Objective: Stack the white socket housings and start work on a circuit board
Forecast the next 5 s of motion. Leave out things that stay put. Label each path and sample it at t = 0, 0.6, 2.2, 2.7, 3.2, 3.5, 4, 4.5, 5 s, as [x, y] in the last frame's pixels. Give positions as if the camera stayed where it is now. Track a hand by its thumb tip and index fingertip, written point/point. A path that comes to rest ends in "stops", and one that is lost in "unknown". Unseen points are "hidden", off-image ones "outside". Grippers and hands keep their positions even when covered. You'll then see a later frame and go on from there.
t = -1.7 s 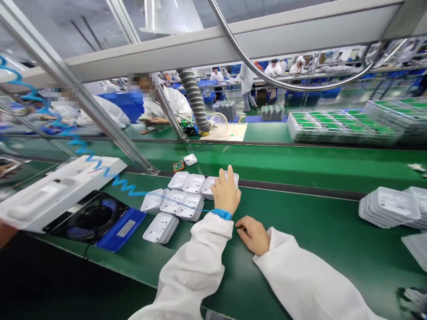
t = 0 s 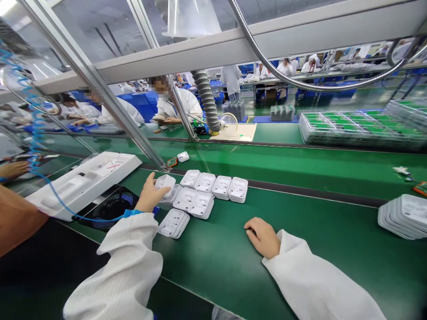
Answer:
white socket housing: [165, 184] [171, 192] stops
green circuit board in orange frame: [422, 188] [422, 188] [422, 188] [422, 188] [341, 171] [310, 173] [280, 258] [281, 258] [275, 242]
left hand: [171, 186]/[155, 173] [171, 223]/[161, 200] [275, 213]/[276, 211] [274, 204]/[271, 196] [276, 206]/[272, 197] [275, 206]/[274, 199] [264, 204]/[266, 207] [275, 230]/[270, 228] [278, 221]/[276, 220]

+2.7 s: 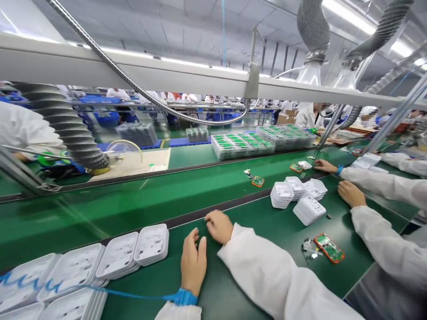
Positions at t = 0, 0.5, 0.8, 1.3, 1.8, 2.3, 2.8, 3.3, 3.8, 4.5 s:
green circuit board in orange frame: [258, 181] [246, 181] [226, 190] [223, 301] [225, 300] [214, 285] stops
left hand: [203, 238]/[200, 230] [207, 239]/[202, 230] [206, 239]/[204, 231] [194, 245]/[197, 246] [212, 269]/[207, 271] [211, 257]/[209, 256] [212, 259]/[210, 252] [212, 260]/[211, 255] [209, 259]/[209, 252] [210, 263]/[211, 263]
right hand: [211, 221]/[207, 220] [247, 186]/[251, 182] [231, 189]/[236, 192] [222, 235]/[216, 230] [223, 237]/[221, 240] [220, 245]/[219, 245] [215, 254]/[214, 257] [215, 256]/[214, 258] [215, 259]/[214, 261] [216, 255]/[215, 257]

